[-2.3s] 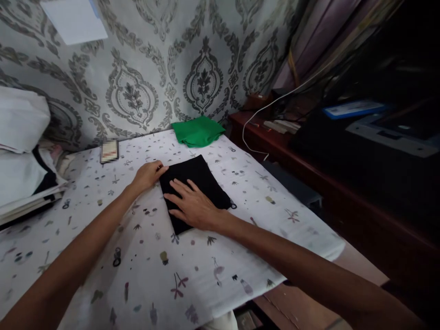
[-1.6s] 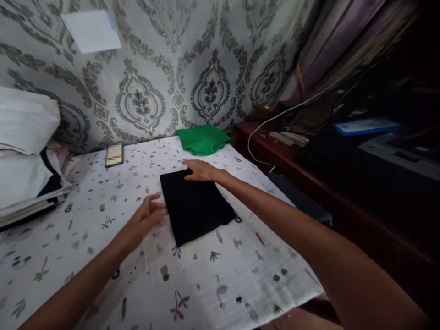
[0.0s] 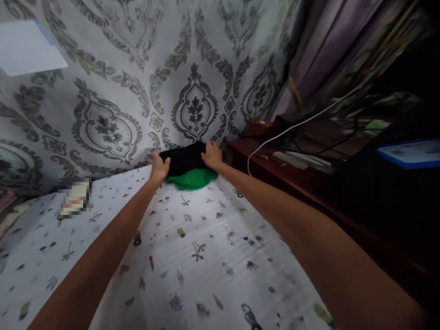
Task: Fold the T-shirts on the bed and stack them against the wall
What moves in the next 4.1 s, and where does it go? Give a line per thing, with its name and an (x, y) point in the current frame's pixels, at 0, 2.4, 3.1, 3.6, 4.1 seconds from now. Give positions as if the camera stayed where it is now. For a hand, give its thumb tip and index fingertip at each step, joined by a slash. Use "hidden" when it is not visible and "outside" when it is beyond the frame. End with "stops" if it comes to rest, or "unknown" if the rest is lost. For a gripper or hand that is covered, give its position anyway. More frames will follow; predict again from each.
white FILA T-shirt: hidden hidden (85, 328) outside outside
right hand: (202, 153)/(203, 144) (163, 260)/(167, 238) outside outside (141, 289)/(153, 264)

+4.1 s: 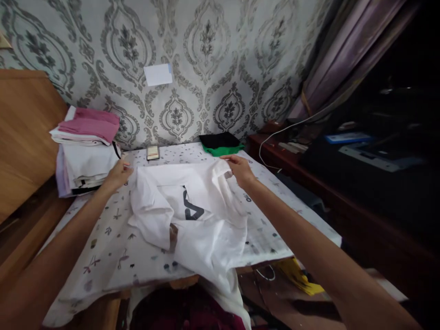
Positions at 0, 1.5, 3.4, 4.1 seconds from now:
white FILA T-shirt: (190, 211) (197, 187) (198, 217) (190, 210)
right hand: (220, 159)/(221, 159) (341, 109)/(344, 110) (281, 207)/(279, 204) (232, 147)/(229, 146)

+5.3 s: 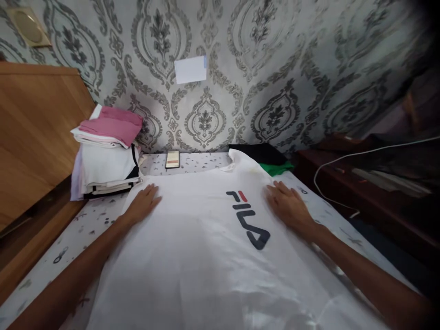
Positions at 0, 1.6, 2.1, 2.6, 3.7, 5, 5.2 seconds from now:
white FILA T-shirt: (210, 246) (215, 275) (210, 269) (202, 279) (203, 278) (206, 242) (208, 238)
left hand: (159, 196)/(156, 187) (95, 329)/(112, 319) unknown
right hand: (271, 196)/(267, 190) outside unknown

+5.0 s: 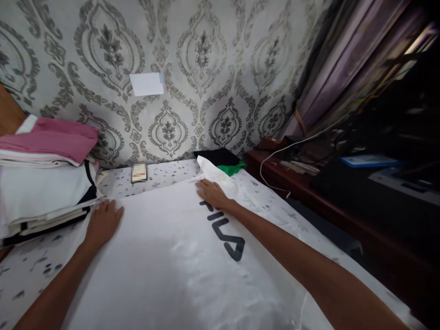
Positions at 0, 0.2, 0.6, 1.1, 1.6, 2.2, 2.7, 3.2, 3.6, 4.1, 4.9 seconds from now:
white FILA T-shirt: (182, 252) (184, 248) (187, 246) (184, 249) (185, 253) (194, 275) (190, 265) (186, 267) (189, 280) (193, 288) (184, 293)
left hand: (120, 207)/(114, 202) (121, 207)/(114, 202) (121, 208)/(114, 203) (122, 203)/(118, 197) (188, 197)/(190, 182) (132, 219)/(133, 218) (136, 221)/(137, 217) unknown
right hand: (199, 190)/(195, 185) (207, 173)/(203, 171) (202, 163)/(199, 153) (217, 159)/(219, 159) (237, 173)/(241, 175) (270, 227)/(267, 229) (238, 180)/(243, 186) (240, 182)/(241, 183) (235, 204)/(232, 199) (245, 223)/(238, 226) (220, 210)/(213, 205)

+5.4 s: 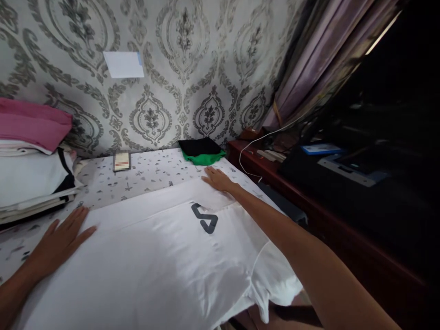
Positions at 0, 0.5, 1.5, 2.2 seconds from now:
left hand: (82, 234)/(90, 216) (84, 232)/(87, 218) (211, 215)/(208, 209) (203, 213)/(205, 209)
right hand: (203, 178)/(203, 170) (217, 173)/(220, 167) (230, 210)/(223, 195) (240, 204)/(230, 200)

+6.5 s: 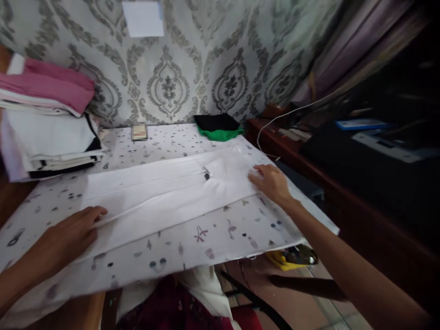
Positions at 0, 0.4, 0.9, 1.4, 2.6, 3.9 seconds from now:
white FILA T-shirt: (175, 194) (171, 196) (165, 195) (170, 190) (208, 185) (207, 186)
left hand: (92, 229)/(102, 217) (91, 217)/(92, 215) (89, 211)/(88, 213) unknown
right hand: (249, 174)/(251, 168) (225, 162)/(219, 156) (228, 158)/(224, 155) (272, 166)/(265, 170) (297, 179)/(290, 173) (287, 187)/(283, 189)

